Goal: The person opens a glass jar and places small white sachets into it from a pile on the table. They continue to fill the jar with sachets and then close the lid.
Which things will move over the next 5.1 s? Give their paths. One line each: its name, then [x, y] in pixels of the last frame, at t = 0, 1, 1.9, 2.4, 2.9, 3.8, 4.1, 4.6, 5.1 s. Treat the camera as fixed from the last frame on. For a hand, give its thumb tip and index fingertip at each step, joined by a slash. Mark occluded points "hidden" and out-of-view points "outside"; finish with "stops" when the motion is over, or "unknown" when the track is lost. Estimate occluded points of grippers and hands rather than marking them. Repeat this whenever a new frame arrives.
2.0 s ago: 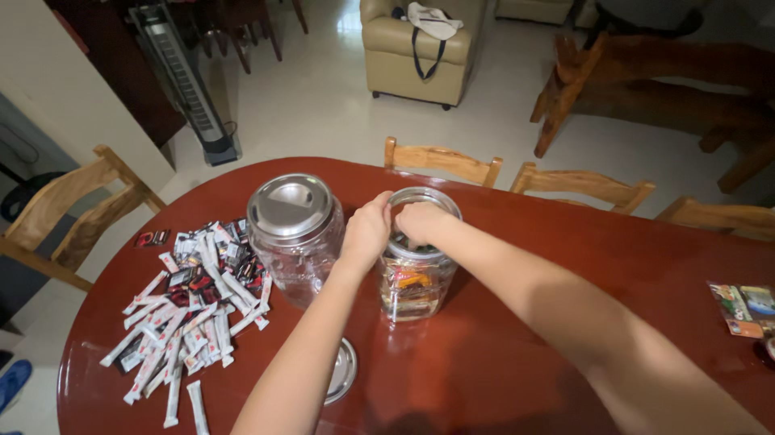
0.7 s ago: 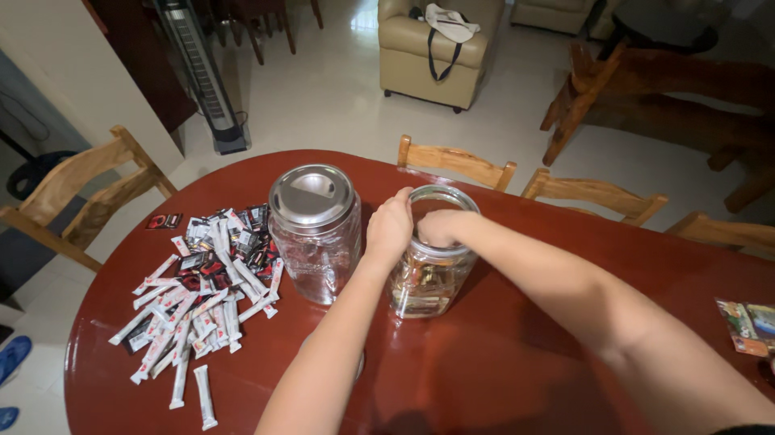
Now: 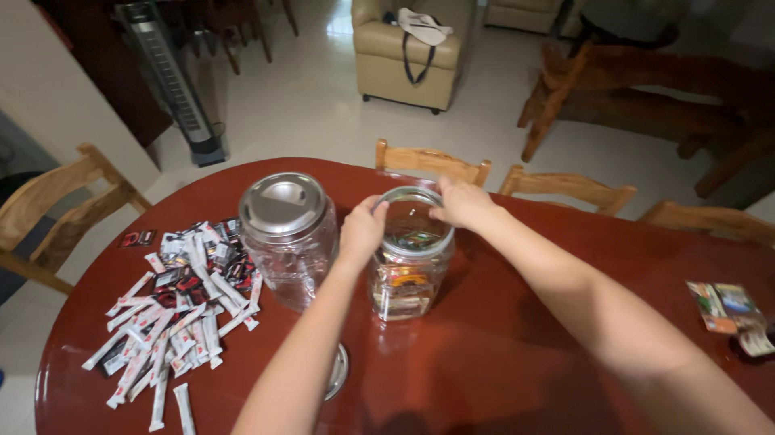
glass jar of colorful packets: [408, 266] [412, 266] [417, 281] [426, 276] [423, 292] [421, 291] [424, 289] [415, 286] [420, 278]
left hand: [385, 204]/[380, 199] [390, 205]/[387, 196] [386, 262]/[384, 244] [396, 246]/[392, 228] [392, 270]/[390, 248] [385, 270]/[386, 251] [391, 266]/[391, 246] [393, 263]/[392, 242] [394, 249]/[395, 230]
right hand: [431, 213]/[440, 189] [409, 263]/[414, 253] [420, 309]/[393, 266] [396, 266]/[400, 265] [435, 291]/[414, 281] [405, 294]/[395, 282] [396, 301]/[395, 294] [397, 295]/[396, 294] [414, 288]/[403, 286]

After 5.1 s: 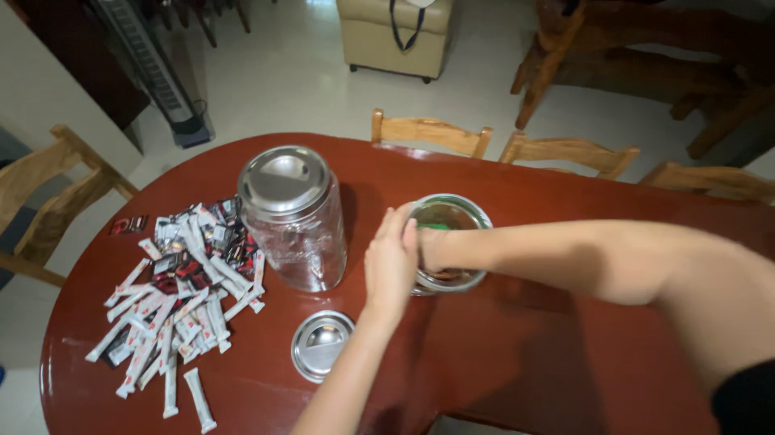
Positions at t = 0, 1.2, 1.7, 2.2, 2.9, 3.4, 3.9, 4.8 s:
glass jar of colorful packets: [443, 249] [428, 241] [428, 244] [428, 245] [428, 245] [425, 244] [426, 244] [435, 242]
round metal lid: [325, 346] [325, 346] [325, 346] [328, 345] [417, 188] [433, 188] [431, 192] [437, 190]
left hand: [411, 223]/[410, 203] [395, 182]/[392, 173] [398, 176]/[387, 173] [355, 371]/[317, 332] [423, 243]/[400, 189] [439, 228]/[431, 189] [441, 241]/[431, 195] [282, 265]/[341, 226]
right hand: [425, 262]/[414, 261] [430, 192]/[429, 193] [454, 177]/[443, 164] [507, 163]/[477, 150] [497, 161]/[473, 144] [453, 174]/[447, 161] [452, 180]/[448, 167] [588, 245]/[539, 215]

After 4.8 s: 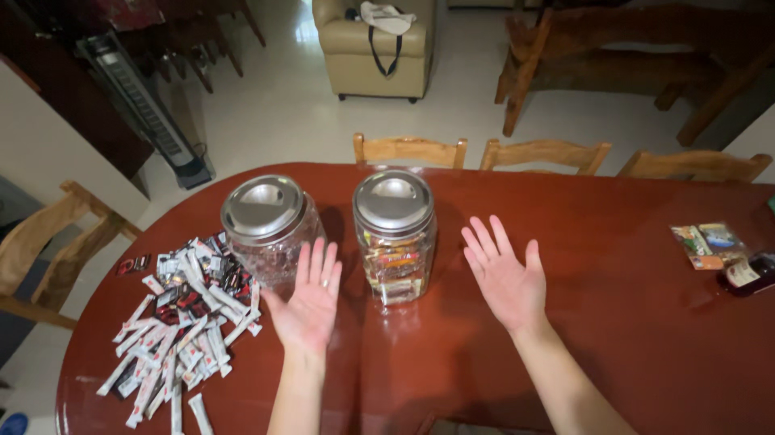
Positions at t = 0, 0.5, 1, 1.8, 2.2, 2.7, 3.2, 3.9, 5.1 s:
glass jar of colorful packets: [396, 249] [395, 249] [480, 238] [532, 240] stops
round metal lid: [392, 201] [392, 199] [499, 185] [543, 191] stops
clear embossed glass jar: [275, 244] [275, 244] [275, 244] [275, 244] [291, 248] [293, 248] [306, 245] [313, 250] [298, 239]
round metal lid: [263, 207] [263, 207] [263, 207] [263, 207] [277, 199] [282, 203] [297, 201] [291, 203] [380, 269]
left hand: [256, 286]/[308, 243] [363, 201]/[368, 201] [477, 186]/[450, 188] [369, 149]/[354, 135] [245, 204]/[233, 205] [247, 208]/[265, 207] [265, 207]/[275, 207] [255, 217]/[278, 214] [283, 239]/[269, 224]
right hand: [536, 236]/[488, 213] [422, 195]/[425, 180] [525, 190]/[527, 173] [453, 153]/[455, 127] [314, 210]/[324, 190] [300, 204]/[311, 190] [311, 198]/[326, 175] [261, 200]/[290, 205] [407, 250]/[392, 250]

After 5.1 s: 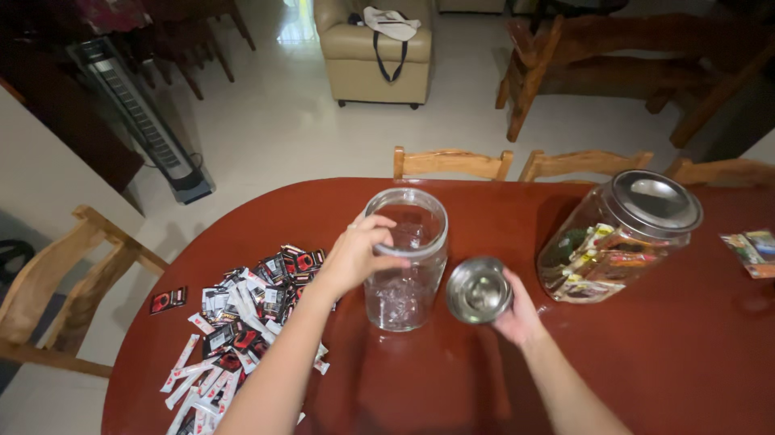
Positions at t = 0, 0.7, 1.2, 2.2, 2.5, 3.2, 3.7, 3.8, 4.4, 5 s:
clear embossed glass jar: [404, 263] [395, 232] [400, 250] [397, 283] stops
bunch of white sachets: hidden hidden hidden hidden hidden [301, 365] [327, 346] [322, 353] [324, 361] [421, 238]
left hand: [405, 266]/[384, 249] [395, 180]/[382, 176] [398, 240]/[378, 223] [276, 330]/[261, 316] outside [258, 412]/[234, 423] [277, 415]/[270, 402] [278, 415]/[272, 401] [243, 431]/[234, 426] [330, 322]/[317, 305]
right hand: [508, 268]/[485, 268] [505, 305]/[498, 307] [499, 301]/[527, 300] [392, 288]/[385, 275] outside [294, 385]/[301, 371] [315, 372]/[322, 354] [324, 370]/[332, 355] [335, 376]/[333, 374] [432, 255]/[428, 253]

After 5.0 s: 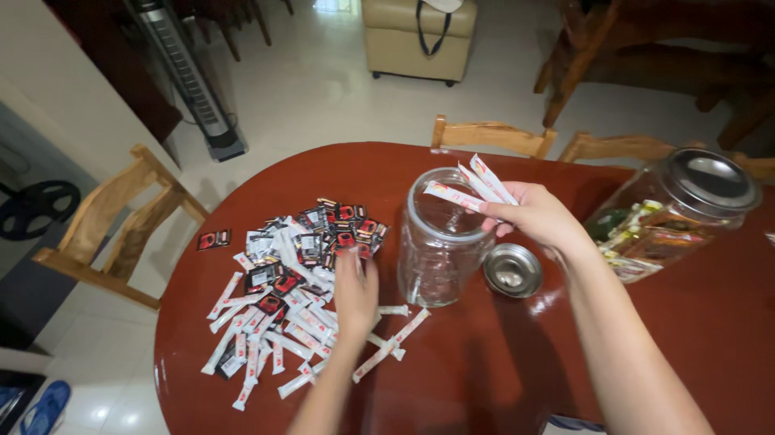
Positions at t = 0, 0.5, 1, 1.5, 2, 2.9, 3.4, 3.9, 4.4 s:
clear embossed glass jar: [442, 242] [444, 239] [460, 248] [452, 251] [451, 256] [441, 239] [432, 231] [431, 241] [437, 249]
bunch of white sachets: [475, 191] [506, 191] [470, 252] [458, 259] [446, 266] [426, 259] [431, 257] [430, 262] hidden
bunch of white sachets: [390, 341] [390, 341] [390, 341] [390, 341] [390, 341] [389, 325] [436, 297] [455, 232] hidden
left hand: [373, 267]/[361, 251] [437, 187]/[429, 180] [455, 217]/[450, 199] [464, 229]/[454, 205] [462, 228]/[451, 207] [446, 207]/[436, 191] [432, 199]/[426, 191] [434, 208]/[427, 192] [448, 222]/[442, 201]
right hand: [484, 207]/[479, 206] [515, 210]/[508, 172] [482, 256]/[464, 244] [413, 251]/[405, 237] [425, 366]/[408, 351] [371, 371]/[352, 332] [430, 305]/[421, 302] [453, 250]/[452, 255] [408, 244]/[403, 231]

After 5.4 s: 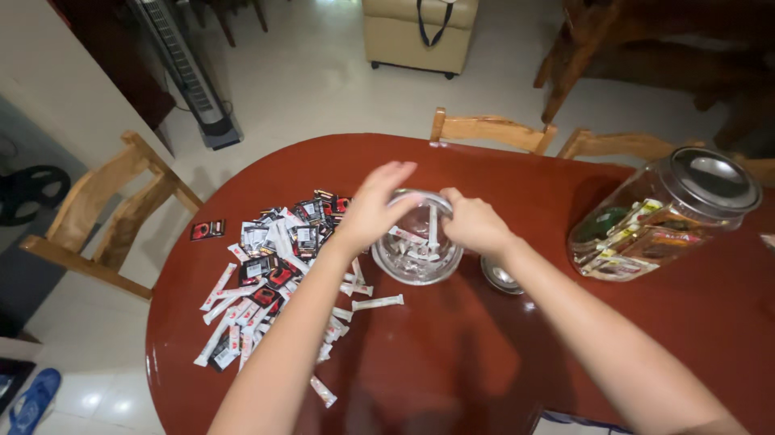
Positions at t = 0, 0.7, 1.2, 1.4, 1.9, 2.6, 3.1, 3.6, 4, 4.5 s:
bunch of white sachets: hidden hidden hidden [314, 313] [314, 313] [312, 316] [334, 323] [429, 248] [417, 220] hidden
left hand: [419, 197]/[411, 165] [444, 227]/[437, 221] [444, 226]/[439, 223] [445, 223]/[441, 220] [408, 272]/[412, 261] [326, 304]/[285, 325] [344, 323]/[331, 323] [426, 278]/[421, 269] [448, 225]/[437, 209] [450, 213]/[438, 203]
right hand: [450, 219]/[445, 198] [436, 238]/[436, 203] [429, 227]/[443, 198] [426, 226]/[444, 199] [426, 218]/[441, 199] [430, 212]/[444, 195] [436, 211]/[449, 194] [448, 214]/[446, 197] [455, 212]/[452, 188] [454, 218]/[453, 189]

